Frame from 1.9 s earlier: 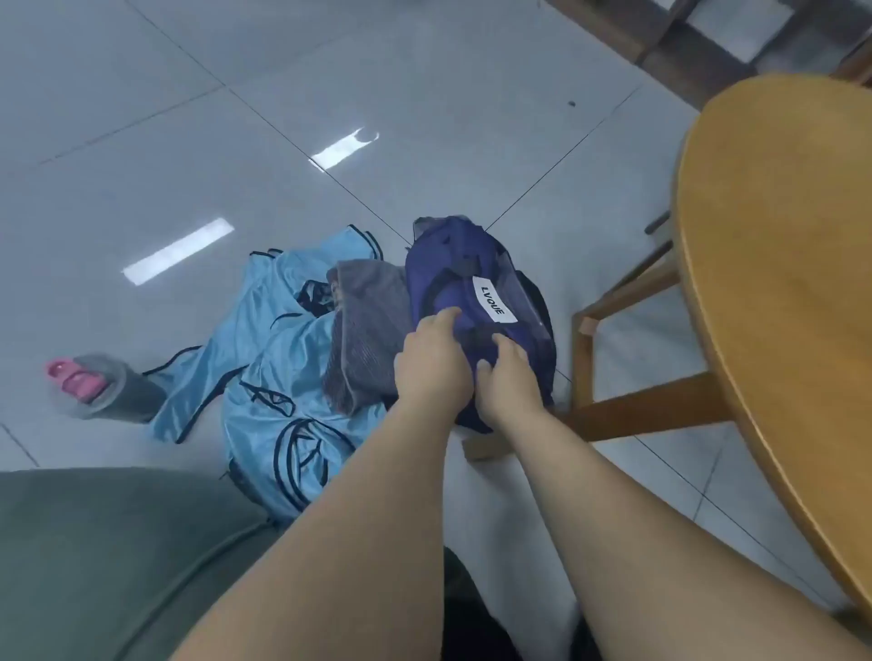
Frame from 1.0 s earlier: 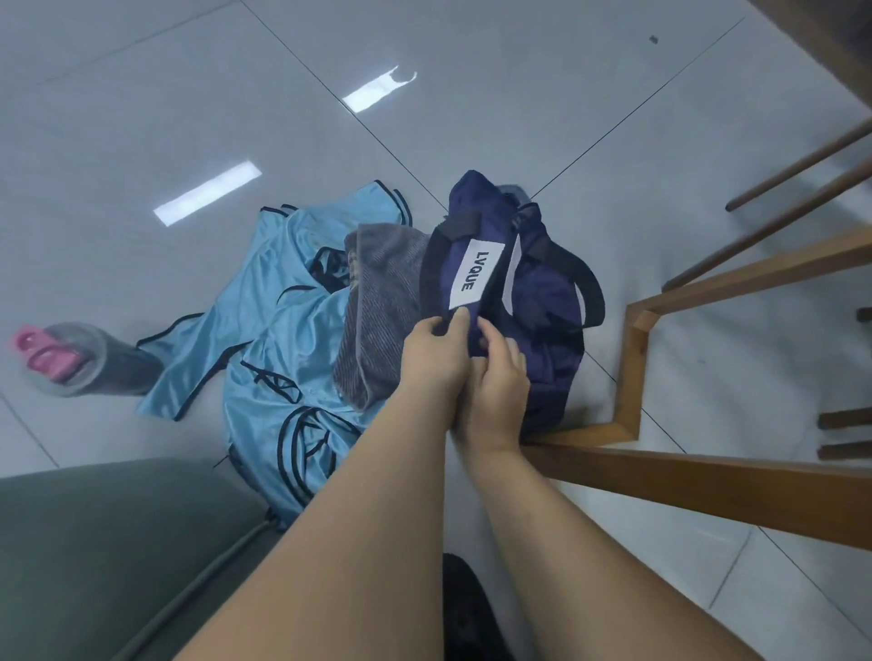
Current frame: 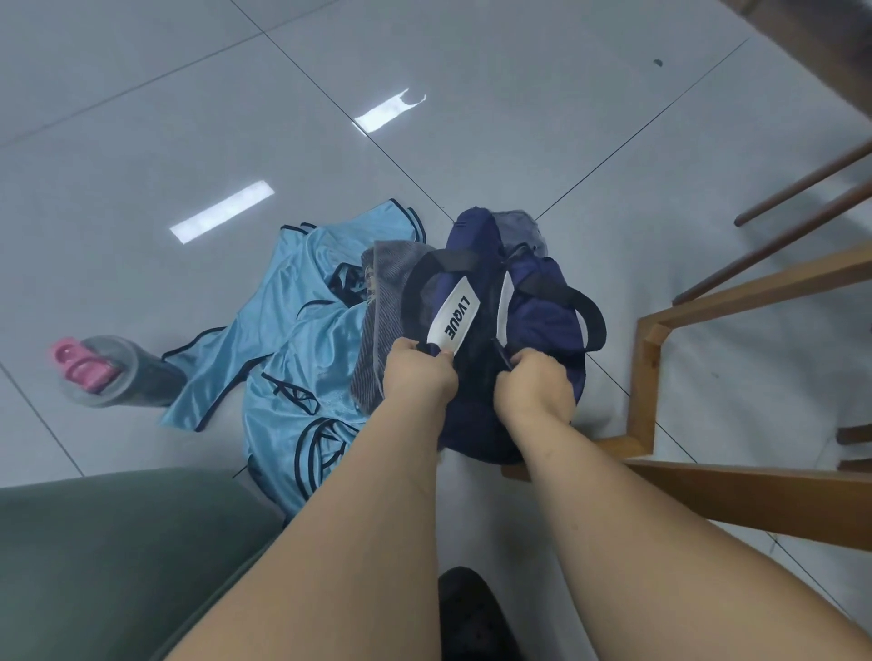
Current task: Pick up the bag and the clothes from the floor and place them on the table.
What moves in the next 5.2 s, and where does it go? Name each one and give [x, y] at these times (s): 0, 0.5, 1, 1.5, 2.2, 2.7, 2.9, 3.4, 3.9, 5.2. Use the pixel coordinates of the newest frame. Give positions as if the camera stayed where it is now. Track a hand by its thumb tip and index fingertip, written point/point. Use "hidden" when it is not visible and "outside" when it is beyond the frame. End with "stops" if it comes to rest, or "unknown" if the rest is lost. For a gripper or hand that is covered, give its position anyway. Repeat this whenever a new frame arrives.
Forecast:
navy duffel bag: [504, 331] [458, 338] hidden hidden hidden hidden hidden hidden hidden hidden
left hand: [449, 346]/[433, 352] [398, 273]/[403, 294] unknown
right hand: [514, 375]/[516, 360] [560, 303]/[548, 297] unknown

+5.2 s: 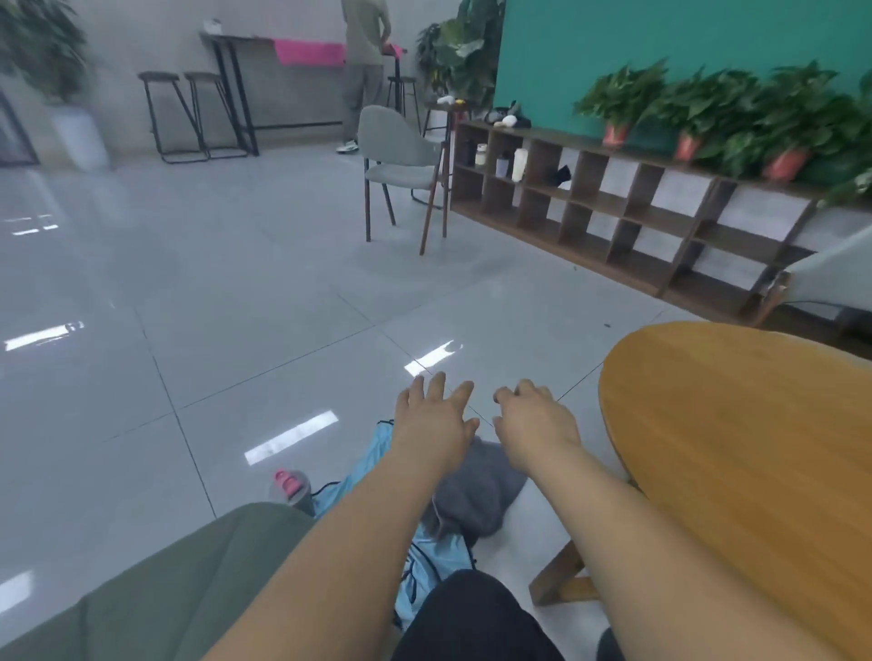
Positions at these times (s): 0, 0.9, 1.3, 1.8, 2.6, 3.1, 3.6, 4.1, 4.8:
bundle of light blue clothes with grey towel: [436, 518] [436, 518] [436, 518] [423, 514] [429, 521] [429, 531] [424, 534] [418, 407] [674, 304]
left hand: [475, 412]/[466, 376] [394, 499]/[381, 474] [395, 483]/[357, 470] [414, 479]/[409, 487] [422, 464]/[410, 478] [427, 477]/[391, 474] [429, 465]/[425, 453] [451, 336]/[452, 331] outside/[793, 119]
right hand: [505, 425]/[502, 396] [445, 485]/[456, 466] [439, 479]/[463, 465] [434, 487]/[454, 476] [449, 473]/[453, 473] [441, 473]/[453, 471] [436, 461]/[435, 467] [463, 321]/[443, 348] outside/[824, 193]

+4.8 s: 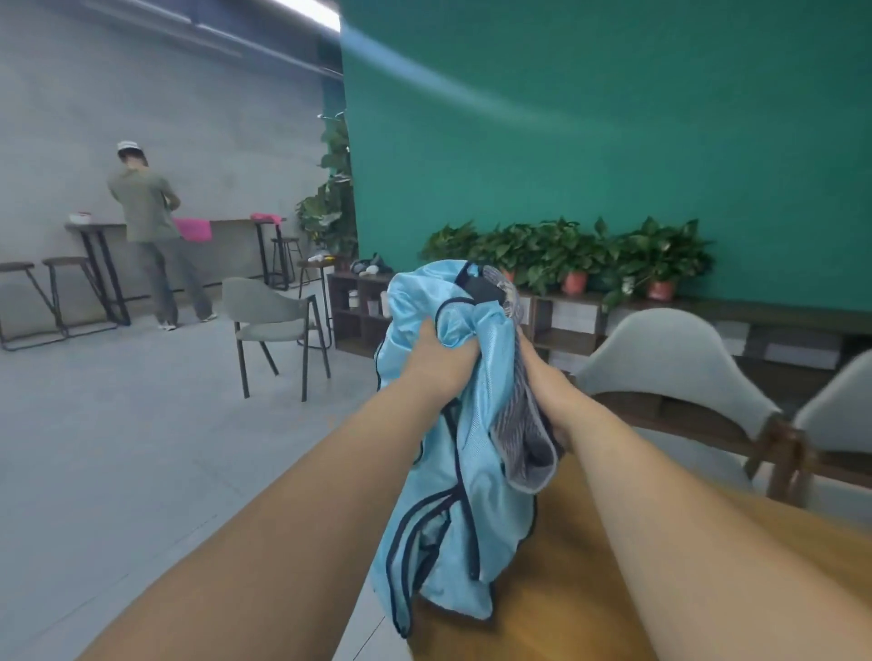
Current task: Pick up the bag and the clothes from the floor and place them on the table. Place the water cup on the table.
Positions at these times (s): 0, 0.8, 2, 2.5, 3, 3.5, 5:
bundle of light blue clothes with grey towel: [463, 436] [579, 555] [560, 507] stops
grey water bottle with pink cap: outside outside outside outside outside hidden [323, 498]
left hand: [489, 327]/[444, 313] [573, 465]/[539, 447] [350, 486]/[340, 451] [189, 612]/[179, 574] outside outside [339, 508]/[305, 468]
right hand: [507, 323]/[488, 355] [603, 451]/[610, 440] [368, 464]/[380, 438] [198, 602]/[212, 568] outside outside [313, 538]/[343, 506]

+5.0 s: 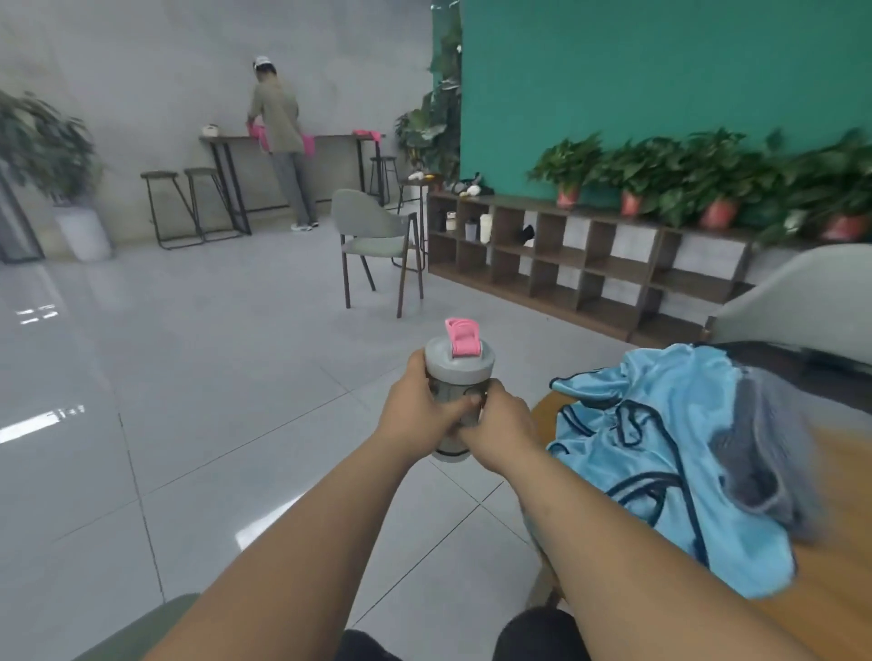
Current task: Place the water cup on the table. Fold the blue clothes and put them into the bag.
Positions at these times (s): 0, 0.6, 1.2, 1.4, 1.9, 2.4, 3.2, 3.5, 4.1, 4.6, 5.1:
bundle of light blue clothes with grey towel: [681, 457] [702, 471] [707, 489] [707, 485] [706, 475] [711, 463] [699, 470] [698, 477] [703, 466] [697, 497] [697, 497]
grey water bottle with pink cap: [458, 388] [569, 399] stops
light blue vest with black trim: hidden hidden hidden hidden hidden hidden hidden hidden hidden [717, 437] [737, 424]
left hand: [478, 398]/[443, 356] [590, 403]/[555, 362] [587, 403]/[551, 368] [577, 412]/[540, 367] [592, 454]/[563, 395] [630, 559]/[635, 490] [665, 585]/[730, 534] [798, 655]/[866, 610] [716, 520]/[763, 466] [713, 480]/[702, 433] [679, 435]/[682, 425]
right hand: [450, 421]/[476, 399] [600, 464]/[629, 469] [588, 491]/[583, 453] [588, 478]/[597, 470] [610, 500]/[606, 483] [652, 587]/[652, 540] outside/[750, 593] outside [833, 588]/[797, 522] [734, 539]/[747, 494] [821, 467]/[820, 454]

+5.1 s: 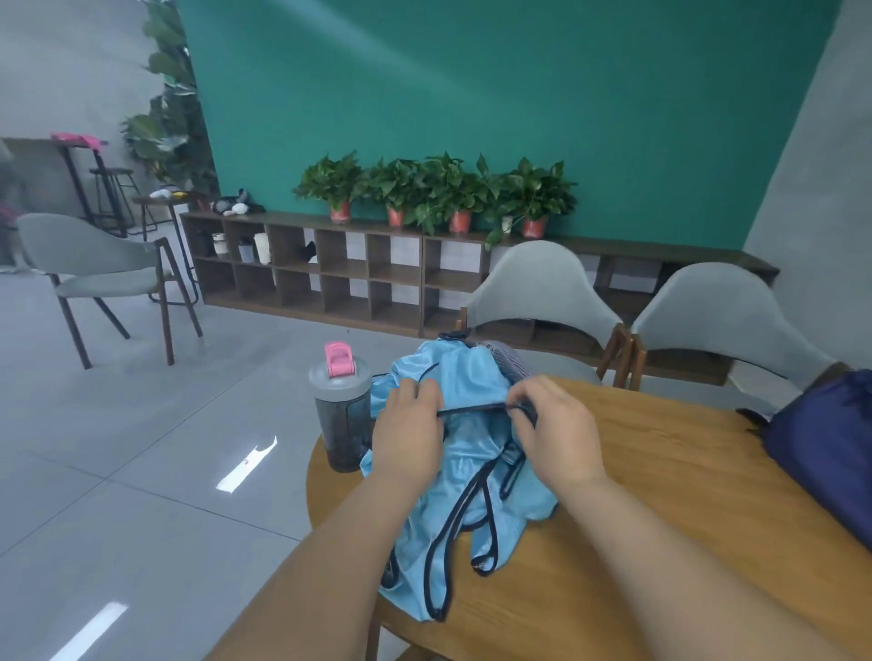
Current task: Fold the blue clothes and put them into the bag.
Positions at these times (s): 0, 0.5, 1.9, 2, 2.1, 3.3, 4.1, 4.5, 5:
light blue vest with black trim: [466, 398] [494, 339] [746, 635] [737, 629] [723, 597] [704, 517] [718, 498] [727, 510] [742, 526]
left hand: [431, 420]/[432, 411] [409, 286]/[417, 289] [682, 544]/[687, 506] [659, 529]/[678, 499] [649, 492]/[664, 465] [653, 534]/[643, 496] [636, 539]/[642, 518] [640, 518]/[633, 520] [650, 522]/[649, 507]
right hand: [514, 415]/[510, 406] [581, 256]/[582, 239] [709, 580]/[695, 502] [691, 567]/[681, 498] [674, 530]/[668, 481] [722, 547]/[718, 521] [754, 544]/[769, 559] [760, 545]/[765, 553] [678, 547]/[675, 533]

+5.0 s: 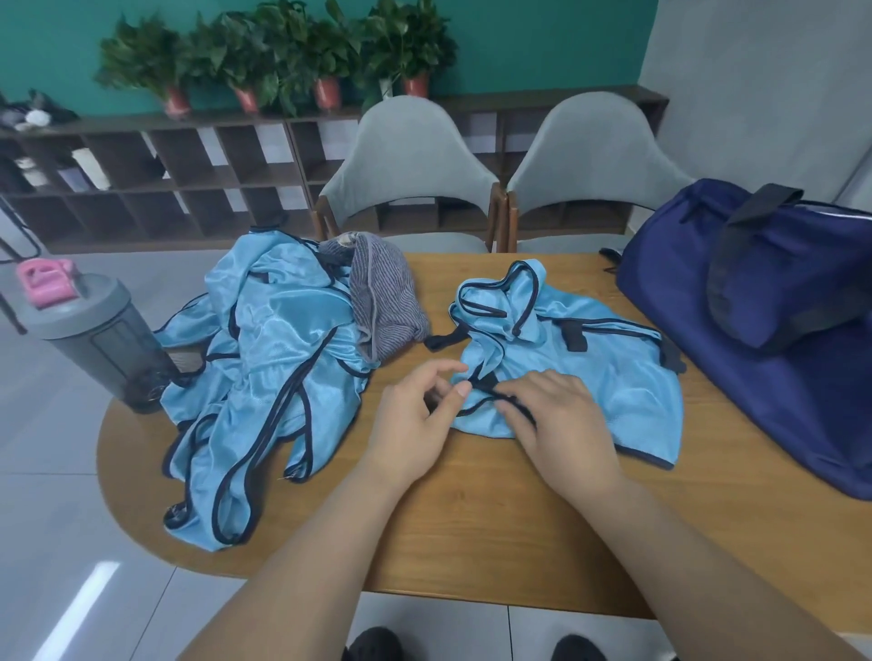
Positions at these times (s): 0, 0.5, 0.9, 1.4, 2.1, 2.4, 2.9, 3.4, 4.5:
light blue vest with black trim: [559, 368] [558, 367] [556, 365] [545, 363] [542, 360] [544, 361] [542, 363] [542, 361] [604, 105]
left hand: [467, 387]/[468, 371] [480, 408]/[480, 367] [476, 402]/[468, 395] [432, 370]/[432, 374] [396, 364]/[395, 369] [391, 366]/[395, 367] [387, 365]/[389, 366] [388, 346]/[395, 352] outside
right hand: [500, 404]/[500, 391] [511, 394]/[505, 398] [499, 405]/[501, 392] [526, 403]/[522, 384] [682, 383]/[680, 371] [675, 389]/[681, 370] [697, 382]/[694, 385] [709, 370]/[707, 359] outside

